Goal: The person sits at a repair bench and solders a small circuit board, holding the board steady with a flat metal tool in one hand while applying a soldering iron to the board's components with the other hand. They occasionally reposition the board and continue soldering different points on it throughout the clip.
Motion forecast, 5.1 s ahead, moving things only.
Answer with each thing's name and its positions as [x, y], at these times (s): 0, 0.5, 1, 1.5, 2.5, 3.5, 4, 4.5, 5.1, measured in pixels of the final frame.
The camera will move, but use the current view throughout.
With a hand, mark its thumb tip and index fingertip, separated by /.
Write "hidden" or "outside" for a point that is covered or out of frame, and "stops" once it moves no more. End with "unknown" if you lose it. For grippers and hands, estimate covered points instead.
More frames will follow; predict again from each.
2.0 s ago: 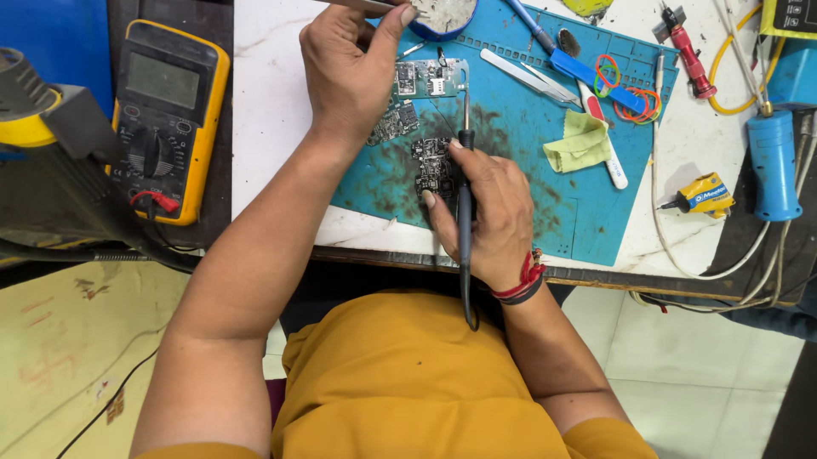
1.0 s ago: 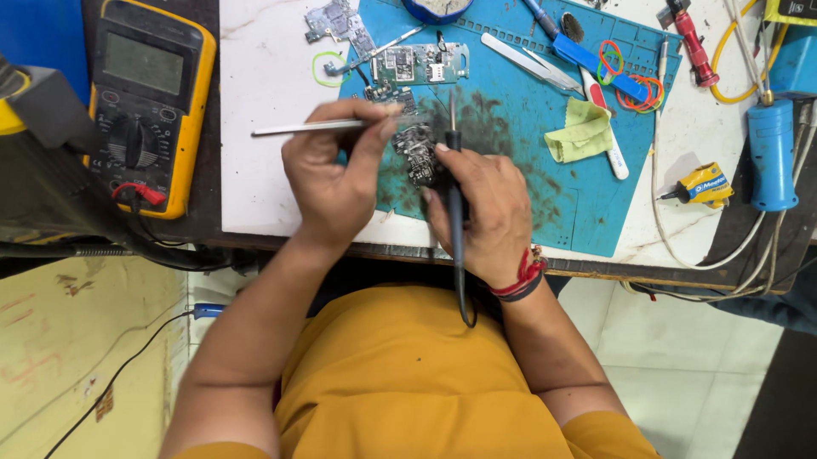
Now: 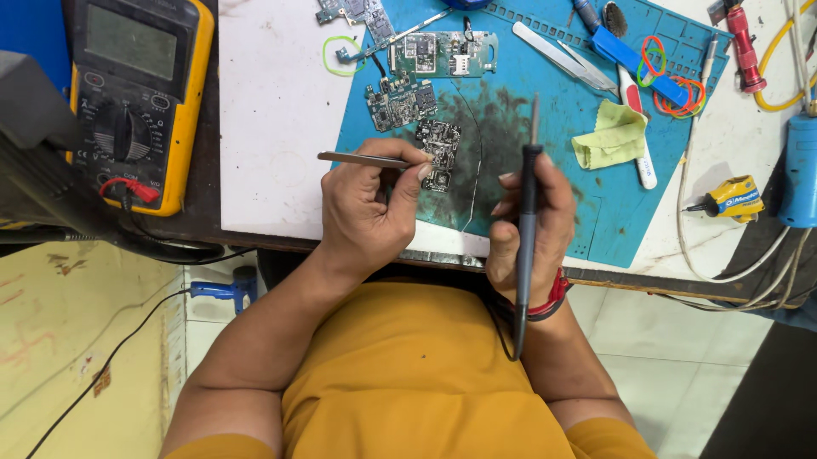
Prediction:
grey-blue soldering iron: [527, 223] [535, 266] [530, 259] [522, 280] [539, 303] [526, 261] stops
flat metal tweezers: [374, 161] [392, 167] [381, 153] [377, 176] [386, 202] [368, 152] [358, 151] [351, 147] [347, 146]
small black circuit board: [437, 154] [421, 162] stops
left hand: [425, 162]/[418, 158] [436, 169]/[427, 166] [429, 158]/[420, 153] [422, 178]/[413, 174] [431, 207]/[420, 201] [413, 160]/[401, 152] [405, 158]/[393, 150] [400, 156]/[388, 148] [395, 154]/[385, 146]
right hand: [493, 213]/[542, 167] [499, 222]/[509, 219] [490, 215]/[500, 215] [485, 233]/[492, 229] [493, 256]/[503, 243] [476, 200]/[486, 209] [470, 200]/[481, 208] [467, 195]/[479, 204] [465, 195]/[477, 204]

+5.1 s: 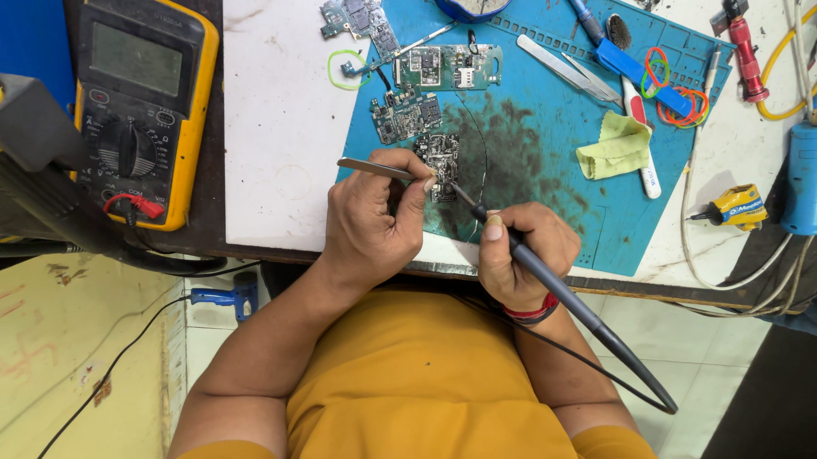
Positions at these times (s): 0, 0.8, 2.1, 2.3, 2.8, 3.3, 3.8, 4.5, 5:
grey-blue soldering iron: [545, 275] [536, 283] [532, 289] [530, 290] [534, 291] [535, 292] [532, 293] stops
flat metal tweezers: [386, 170] [381, 180] [382, 188] [381, 189] [381, 189] [377, 193] [376, 193] [375, 191] [366, 190]
left hand: [429, 177]/[421, 170] [426, 187]/[416, 178] [426, 194]/[415, 188] [426, 194]/[415, 188] [424, 195]/[414, 189] [424, 199]/[413, 192] [420, 197]/[411, 194] [421, 197]/[410, 190] [412, 195]/[403, 191]
right hand: [493, 215]/[503, 222] [488, 222]/[496, 230] [484, 231]/[493, 236] [483, 232]/[492, 238] [485, 235]/[493, 240] [483, 235]/[491, 242] [482, 237]/[491, 242] [482, 236]/[490, 242] [476, 240]/[484, 245]

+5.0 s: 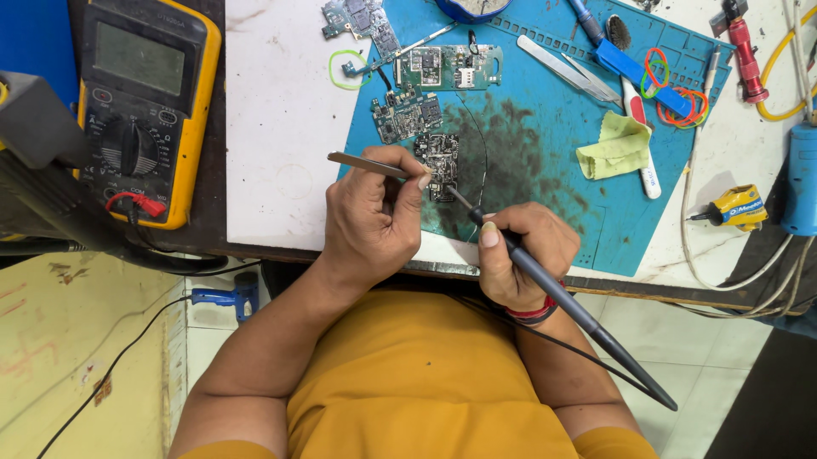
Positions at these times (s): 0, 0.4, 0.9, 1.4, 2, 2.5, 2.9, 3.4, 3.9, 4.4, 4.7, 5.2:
grey-blue soldering iron: [540, 275] [534, 276] [535, 280] [530, 286] [532, 285] [549, 282] [494, 269] [497, 274] [540, 276] [538, 302] [538, 298] [532, 296]
flat metal tweezers: [378, 167] [379, 166] [377, 171] [376, 177] [377, 183] [372, 182] [351, 207] [326, 224] [380, 215] [401, 204] stops
small black circuit board: [438, 167] [438, 167] [438, 167] [438, 167] [438, 167] [438, 167] [438, 167] [437, 199] [445, 211] [455, 209] stops
left hand: [424, 173]/[415, 169] [426, 173]/[415, 169] [424, 178]/[412, 173] [423, 182]/[412, 178] [423, 187]/[413, 183] [420, 189]/[409, 185] [406, 212]/[392, 199] [387, 222]/[362, 211] [432, 216]/[420, 209] [445, 200]/[434, 196] stops
right hand: [488, 219]/[497, 225] [480, 221]/[491, 223] [481, 224]/[491, 228] [479, 229]/[489, 234] [480, 231]/[490, 237] [496, 229]/[501, 230] [444, 240]/[487, 203] [459, 256]/[476, 219] [508, 251]/[548, 214] [501, 246]/[509, 245] [498, 241]/[506, 241] [494, 243]/[504, 242]

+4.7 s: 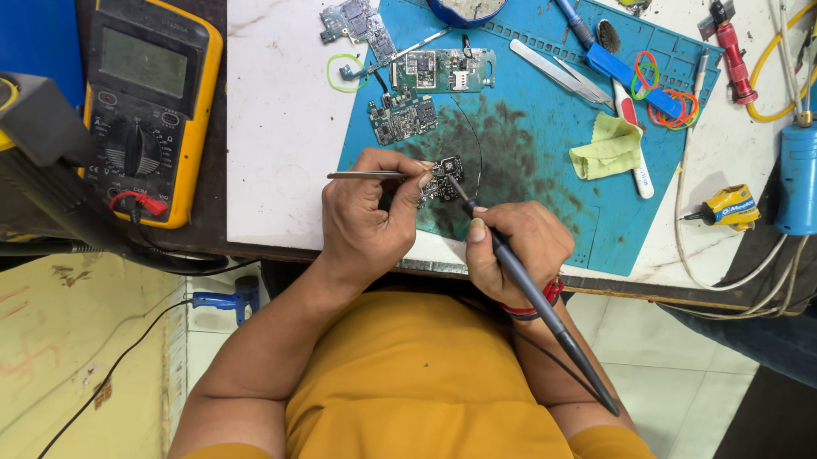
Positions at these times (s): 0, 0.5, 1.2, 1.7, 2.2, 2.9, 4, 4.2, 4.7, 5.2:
flat metal tweezers: [379, 175] [376, 176] [378, 174] [385, 180] [387, 179] [381, 176] [386, 183] [388, 186] stops
left hand: [425, 173]/[412, 168] [420, 172]/[409, 168] [423, 173]/[411, 168] [428, 177]/[420, 172] [432, 177]/[421, 172] [426, 178]/[415, 176] [430, 187]/[417, 185] [433, 188]/[420, 183] [433, 188]/[421, 184] [429, 194]/[417, 189]
right hand: [477, 217]/[486, 216] [474, 218]/[484, 218] [474, 220]/[481, 220] [478, 223]/[488, 226] [482, 222]/[492, 225] [486, 224]/[493, 228] [486, 230]/[493, 234] [485, 231]/[493, 235] [487, 233]/[495, 238] [482, 237]/[490, 241]

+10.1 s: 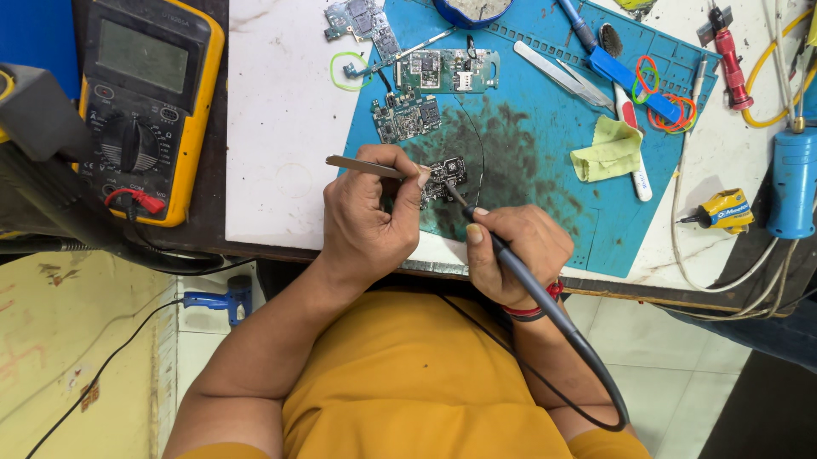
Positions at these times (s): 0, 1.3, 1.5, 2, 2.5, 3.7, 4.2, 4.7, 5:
grey-blue soldering iron: [521, 273] [512, 273] [513, 271] [507, 281] stops
right hand: [474, 216]/[483, 214] [465, 220]/[476, 217] [466, 218]/[477, 215] [461, 227]/[473, 224] [464, 227]/[474, 227] [468, 227]/[477, 228] stops

